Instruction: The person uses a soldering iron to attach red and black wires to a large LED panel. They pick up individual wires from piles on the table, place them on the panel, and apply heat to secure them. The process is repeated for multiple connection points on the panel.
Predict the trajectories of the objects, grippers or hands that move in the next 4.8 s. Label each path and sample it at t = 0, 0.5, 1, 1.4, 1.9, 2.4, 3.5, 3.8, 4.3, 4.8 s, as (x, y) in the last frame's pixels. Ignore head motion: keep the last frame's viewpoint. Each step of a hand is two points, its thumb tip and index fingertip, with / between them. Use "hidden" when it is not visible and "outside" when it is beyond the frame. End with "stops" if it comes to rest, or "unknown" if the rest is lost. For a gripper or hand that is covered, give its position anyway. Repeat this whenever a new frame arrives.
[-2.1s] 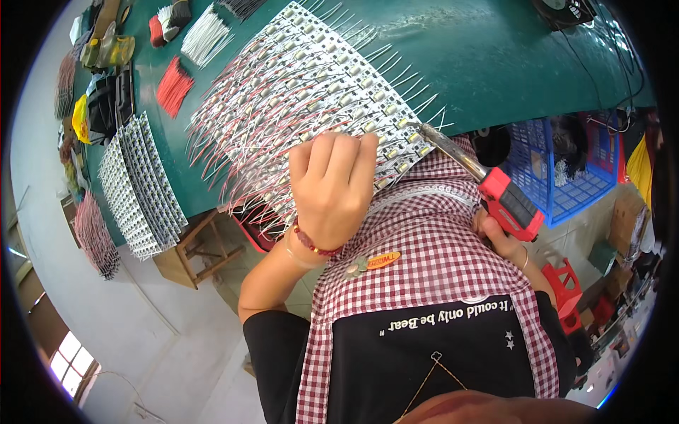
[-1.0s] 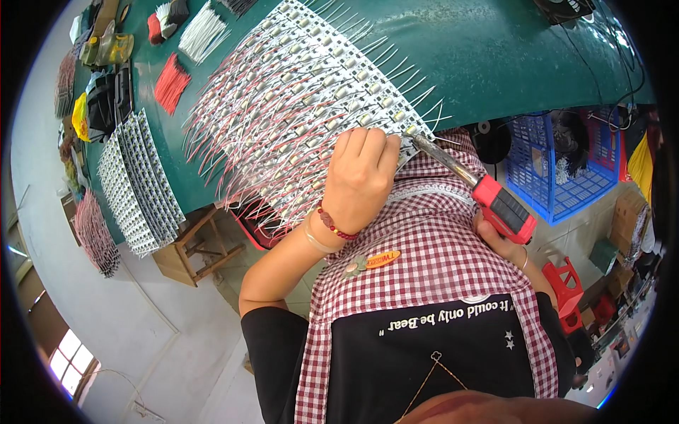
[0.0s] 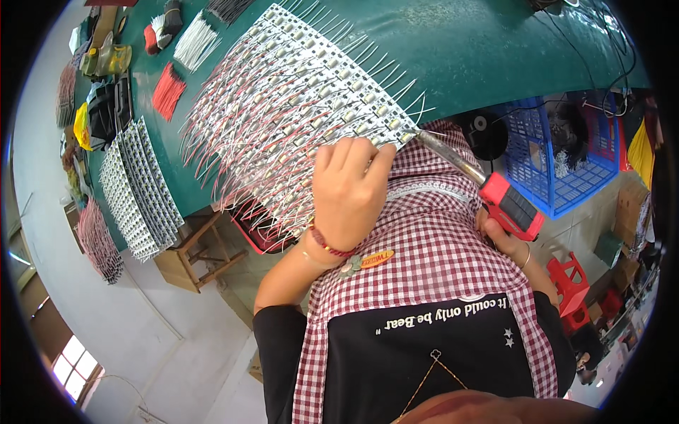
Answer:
red soldering gun: (496, 194) (488, 197) (490, 198) (493, 198) (491, 186) (485, 185) (495, 182) (517, 147) (546, 93) (560, 73)
left hand: (375, 160)/(389, 148) (382, 157)/(392, 147) (384, 159)/(393, 148) (384, 159)/(393, 149) (372, 140)/(370, 138) (374, 138)/(374, 138) (376, 134)/(375, 135) (365, 144)/(369, 140) (190, 109)/(185, 106) (186, 96)/(182, 97)
right hand: (478, 227)/(480, 223) (475, 229)/(478, 222) (474, 229)/(477, 223) (477, 230)/(480, 226) (474, 223)/(475, 218) (469, 222)/(472, 215) (477, 217)/(474, 213) (505, 181)/(490, 152) (538, 123)/(514, 96) (552, 106)/(531, 78)

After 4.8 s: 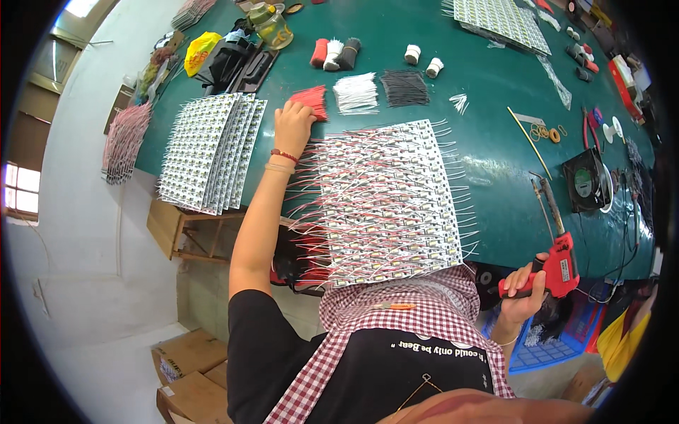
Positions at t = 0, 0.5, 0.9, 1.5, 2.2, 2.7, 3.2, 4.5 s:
red soldering gun: (559, 254) (564, 249) (566, 241) (519, 193) (500, 203) (514, 199) (545, 184) (485, 169)
small bunch of red wires: hidden (288, 99) (297, 112) (464, 220) (467, 231) (475, 233) (400, 138) (414, 141)
left hand: (314, 117)/(311, 116) (288, 101)/(295, 99) (295, 115)/(302, 109) (454, 222)/(457, 220) (457, 235)/(460, 232) (463, 235)/(467, 231) (392, 143)/(400, 138) (401, 140)/(409, 135)
right hand: (544, 272)/(541, 252) (548, 266)/(545, 246) (550, 259)/(546, 239) (482, 231)/(498, 205) (469, 237)/(477, 227) (487, 233)/(494, 212) (532, 210)/(523, 193) (469, 192)/(472, 196)

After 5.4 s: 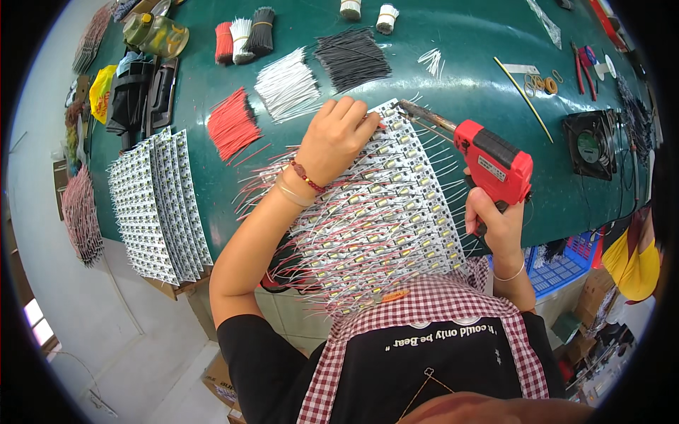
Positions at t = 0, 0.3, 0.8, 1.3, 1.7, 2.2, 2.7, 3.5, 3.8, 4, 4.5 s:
red soldering gun: (484, 152) (489, 158) (484, 171) (472, 175) (481, 176) (485, 174) (495, 186) (487, 197) (478, 198) (485, 196) (477, 197)
small bunch of red wires: (380, 126) (376, 126) (388, 138) (386, 142) (386, 142) (388, 142) (396, 150) (396, 157) stops
left hand: (370, 128)/(372, 120) (359, 128)/(370, 118) (368, 140)/(380, 131) (372, 142)/(381, 134) (372, 142)/(381, 134) (372, 144)/(382, 136) (377, 154)/(389, 142) (383, 163)/(391, 148) stops
right hand: (472, 190)/(469, 173) (477, 195)/(472, 175) (472, 205)/(471, 199) (462, 211)/(463, 211) (470, 210)/(466, 198) (471, 211)/(469, 216) (480, 221)/(475, 201) (471, 231)/(468, 211) stops

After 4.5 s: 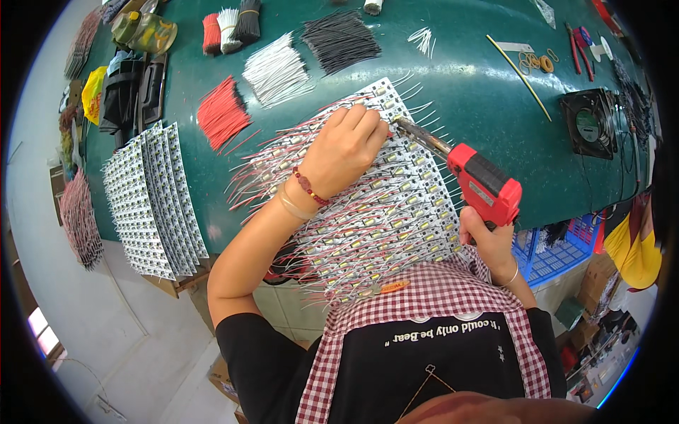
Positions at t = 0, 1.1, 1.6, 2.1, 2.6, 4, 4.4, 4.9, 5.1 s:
red soldering gun: (474, 174) (477, 162) (493, 157) (491, 154) (488, 158) (476, 153) (470, 159) (472, 166) (469, 167)
small bunch of red wires: (388, 135) (367, 128) (376, 120) (383, 121) (377, 125) (372, 123) (376, 125) (381, 128) (380, 129)
left hand: (376, 141)/(383, 126) (352, 129)/(364, 126) (361, 121)/(373, 116) (367, 122)/(379, 115) (361, 125)/(373, 120) (354, 124)/(367, 116) (362, 127)/(367, 121) (362, 127)/(376, 119) (360, 128)/(375, 119)
right hand: (465, 208)/(461, 188) (468, 200)/(458, 179) (482, 197)/(469, 197) (481, 194)/(467, 199) (476, 196)/(464, 211) (463, 192)/(454, 197) (457, 191)/(455, 201) (457, 202)/(458, 193) (454, 204)/(456, 196)

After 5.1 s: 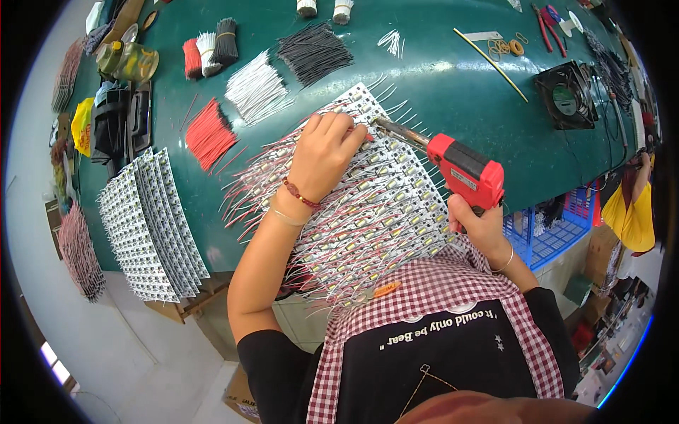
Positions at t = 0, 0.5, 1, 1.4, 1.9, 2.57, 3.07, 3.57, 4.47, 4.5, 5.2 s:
red soldering gun: (456, 162) (461, 162) (477, 162) (476, 171) (467, 177) (469, 182) (483, 182) (475, 194) (486, 202) (487, 204) (472, 212)
small bunch of red wires: (368, 138) (369, 138) (364, 135) (377, 145) (376, 146) (377, 146) (382, 155) (384, 157) (396, 165) stops
left hand: (349, 140)/(363, 130) (349, 140)/(363, 131) (346, 139)/(357, 128) (359, 155)/(371, 143) (361, 156)/(373, 143) (359, 155)/(375, 141) (362, 163)/(377, 147) (369, 169)/(380, 155) (380, 175)/(384, 162) (382, 178)/(386, 165) (382, 179)/(387, 170)
right hand: (446, 200)/(447, 192) (452, 197)/(450, 184) (466, 198)/(463, 188) (468, 206)/(465, 203) (459, 212)/(458, 199) (459, 217)/(454, 210) (472, 217)/(466, 196) (465, 227)/(459, 214) (473, 237)/(467, 212) (474, 238)/(468, 213) (462, 244)/(457, 233)

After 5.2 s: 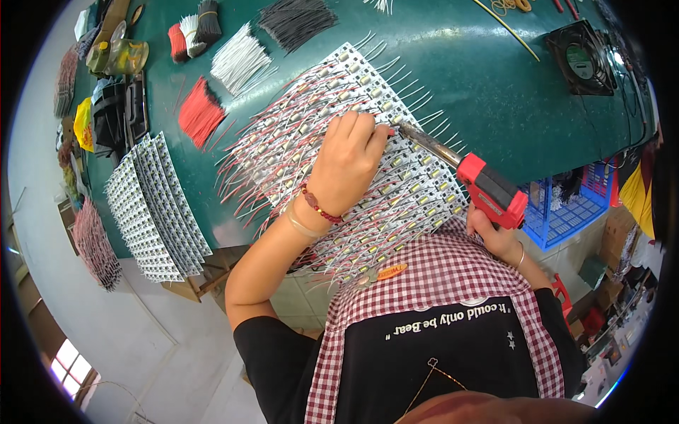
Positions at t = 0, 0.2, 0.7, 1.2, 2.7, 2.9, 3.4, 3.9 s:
red soldering gun: (482, 180) (487, 181) (498, 185) (488, 193) (490, 203) (494, 205) stops
small bunch of red wires: (389, 131) (391, 131) (398, 136) (398, 143) (406, 154) stops
left hand: (378, 144)/(383, 133) (374, 142)/(389, 130) (378, 150)/(395, 134) (386, 156)/(393, 144) (390, 166)/(405, 154) stops
right hand: (471, 215)/(465, 203) (473, 217)/(470, 217) (483, 223)/(476, 190) (475, 227)/(473, 232) (477, 237)/(472, 220) (481, 239)/(475, 211) (481, 239)/(474, 220) (482, 240)/(477, 208)

